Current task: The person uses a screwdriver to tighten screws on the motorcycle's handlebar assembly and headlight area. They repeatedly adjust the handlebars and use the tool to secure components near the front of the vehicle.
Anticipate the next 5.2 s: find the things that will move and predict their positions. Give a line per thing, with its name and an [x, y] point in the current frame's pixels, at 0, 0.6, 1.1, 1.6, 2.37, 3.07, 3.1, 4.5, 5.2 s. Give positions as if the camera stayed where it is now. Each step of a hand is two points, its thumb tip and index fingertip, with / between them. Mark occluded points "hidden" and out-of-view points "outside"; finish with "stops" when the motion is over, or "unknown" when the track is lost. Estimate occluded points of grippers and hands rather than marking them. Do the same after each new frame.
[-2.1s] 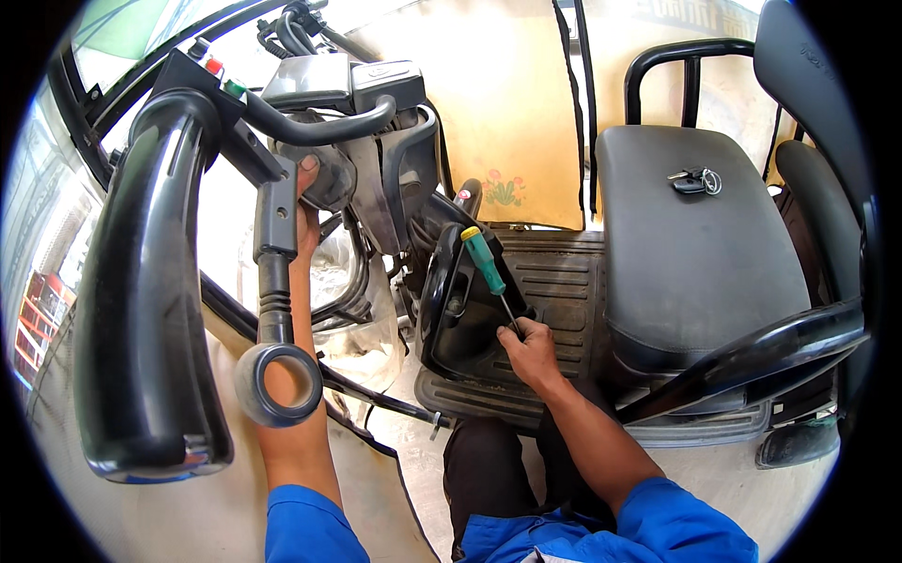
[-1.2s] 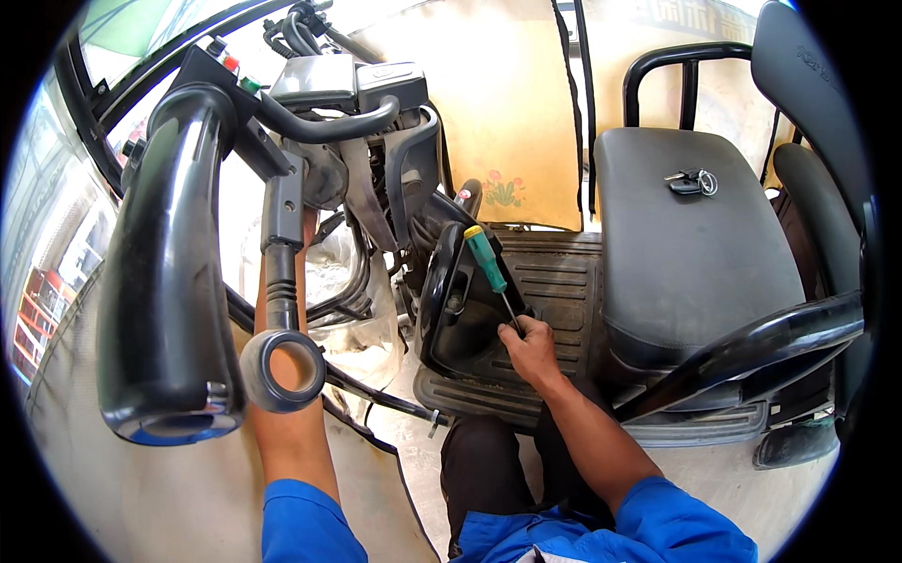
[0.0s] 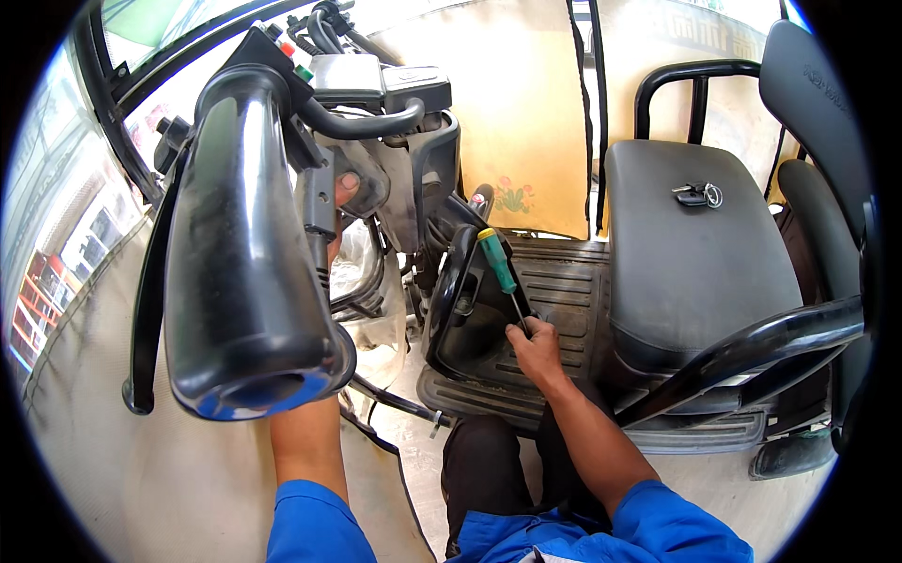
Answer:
green screwdriver with yellow cap: [507, 283] [507, 283] [509, 283] [505, 283] [518, 305] [508, 286] stops
left hand: [328, 178]/[322, 159] [338, 182]/[330, 161] [338, 183]/[331, 161] [329, 180]/[334, 159] [301, 181]/[322, 155] [296, 169]/[309, 157] [297, 171]/[310, 158] [298, 180]/[307, 169] [309, 188]/[316, 178]

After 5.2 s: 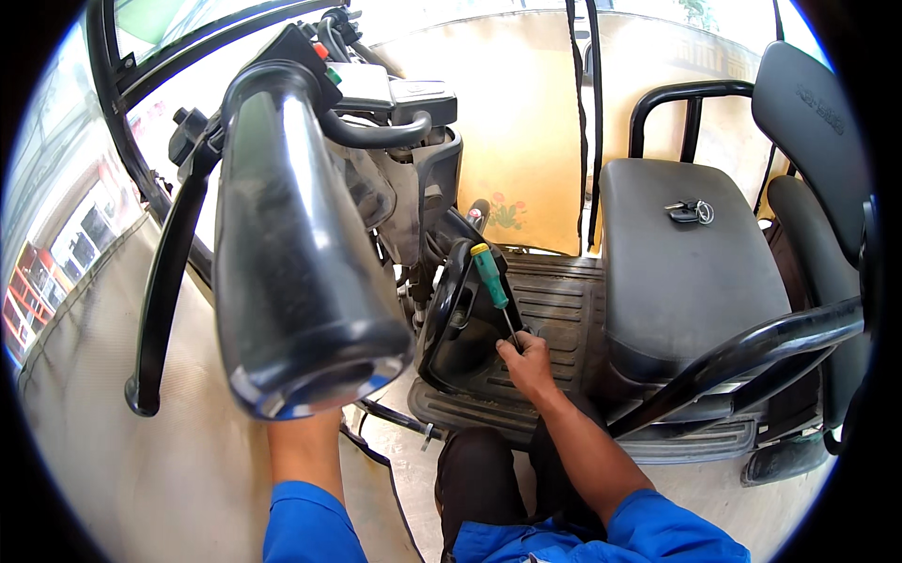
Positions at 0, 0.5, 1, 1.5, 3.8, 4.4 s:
green screwdriver with yellow cap: [499, 297] [493, 311] [455, 333] [346, 292] [225, 252] [237, 238]
black handlebar assembly: [374, 106] [374, 106] [374, 106] [374, 106] [374, 157] [380, 189]
left hand: [310, 196]/[316, 187] [358, 245]/[361, 242] [439, 322]/[420, 274] [305, 263]/[299, 245] [187, 222]/[202, 224] [186, 230]/[207, 230]
right hand: [499, 341]/[509, 355] [499, 343]/[510, 360] [473, 352]/[482, 363] [474, 261]/[477, 245] [272, 72]/[289, 89] [242, 85]/[276, 105]

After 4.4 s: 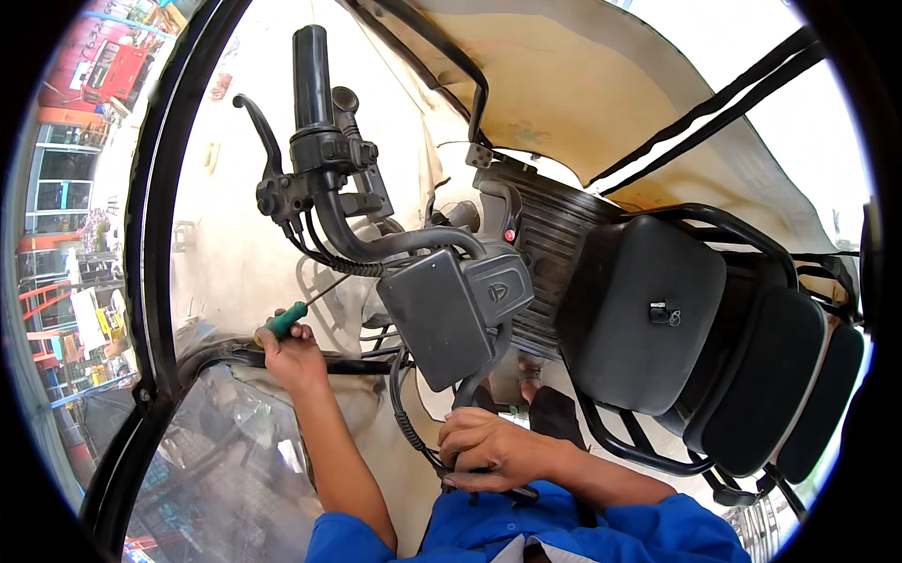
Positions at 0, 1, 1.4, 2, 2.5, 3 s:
green screwdriver with yellow cap: [303, 308] [338, 310] [355, 298] [353, 277] [330, 258] [347, 243]
black handlebar assembly: [448, 310] [592, 292] stops
left hand: [256, 329]/[273, 316] [301, 316]/[318, 306] [302, 311]/[321, 304] [306, 284]/[318, 276] [293, 263]/[297, 253] [325, 234]/[326, 233]
right hand: [453, 485]/[464, 475] [546, 215]/[538, 231] [534, 187]/[523, 207] [605, 267]/[611, 273] [631, 279]/[643, 286] [629, 278]/[643, 285]

